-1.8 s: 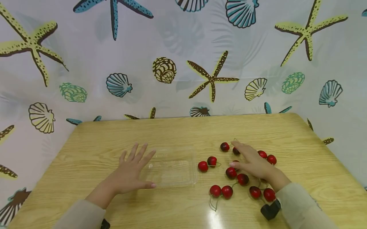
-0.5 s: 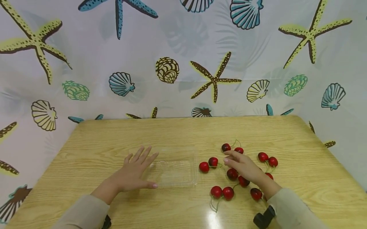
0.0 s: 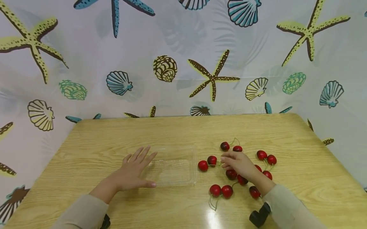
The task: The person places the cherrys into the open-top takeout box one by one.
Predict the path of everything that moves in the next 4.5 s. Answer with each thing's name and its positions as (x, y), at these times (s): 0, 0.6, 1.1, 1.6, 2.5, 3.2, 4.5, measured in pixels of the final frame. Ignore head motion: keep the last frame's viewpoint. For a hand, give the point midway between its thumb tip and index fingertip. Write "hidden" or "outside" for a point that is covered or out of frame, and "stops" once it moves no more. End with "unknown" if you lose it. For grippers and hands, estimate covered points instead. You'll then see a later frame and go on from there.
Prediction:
pair of red cherries with joined stems: (208, 163) (208, 163) (207, 163) (206, 164) (207, 166) (211, 157) (191, 162)
right hand: (208, 152) (206, 153) (204, 157) (203, 156) (204, 154) (210, 148) (192, 151)

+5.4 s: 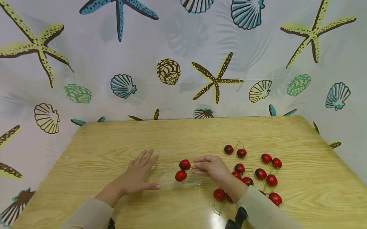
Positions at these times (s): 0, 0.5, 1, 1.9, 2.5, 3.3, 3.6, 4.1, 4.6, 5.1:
pair of red cherries with joined stems: (183, 170) (176, 171) (173, 171) (168, 172) (164, 175) (161, 176) (160, 177) (157, 177) stops
right hand: (185, 158) (178, 157) (175, 158) (169, 157) (164, 160) (162, 162) stops

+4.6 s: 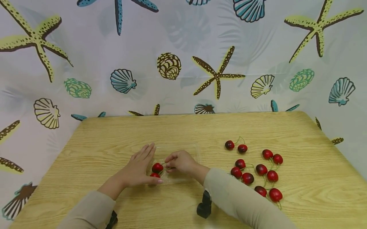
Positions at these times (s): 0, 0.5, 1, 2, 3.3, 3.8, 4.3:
right hand: (159, 159) (161, 158) (165, 155) (180, 148) (205, 137) (214, 133) (220, 130)

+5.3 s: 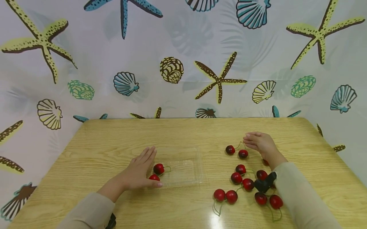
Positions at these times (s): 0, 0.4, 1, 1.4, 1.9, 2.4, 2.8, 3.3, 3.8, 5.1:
pair of red cherries with joined stems: (237, 152) (237, 152) (237, 152) (236, 152) (236, 153) (235, 153) (235, 153) (236, 149) (230, 146) (208, 150)
right hand: (231, 132) (232, 132) (229, 135) (227, 136) (227, 137) (226, 138) (226, 138) (228, 134) (223, 131) (204, 134)

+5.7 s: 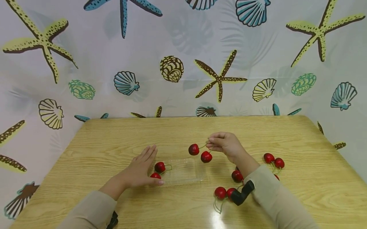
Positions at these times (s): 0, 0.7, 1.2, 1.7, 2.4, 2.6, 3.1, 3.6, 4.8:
pair of red cherries with joined stems: (200, 153) (189, 160) (183, 163) (177, 166) (171, 168) (170, 168) (166, 170) (163, 171) (162, 170)
right hand: (197, 137) (187, 141) (180, 144) (175, 146) (169, 149) (168, 149) (165, 151) (163, 153) (164, 155)

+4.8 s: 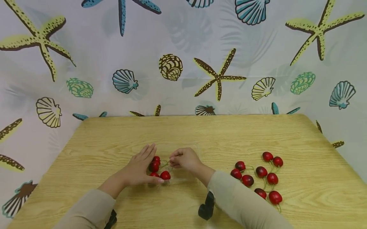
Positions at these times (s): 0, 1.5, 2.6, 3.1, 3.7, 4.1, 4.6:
right hand: (163, 154) (177, 150) (203, 150) (216, 151) (228, 152) (234, 153) (240, 155)

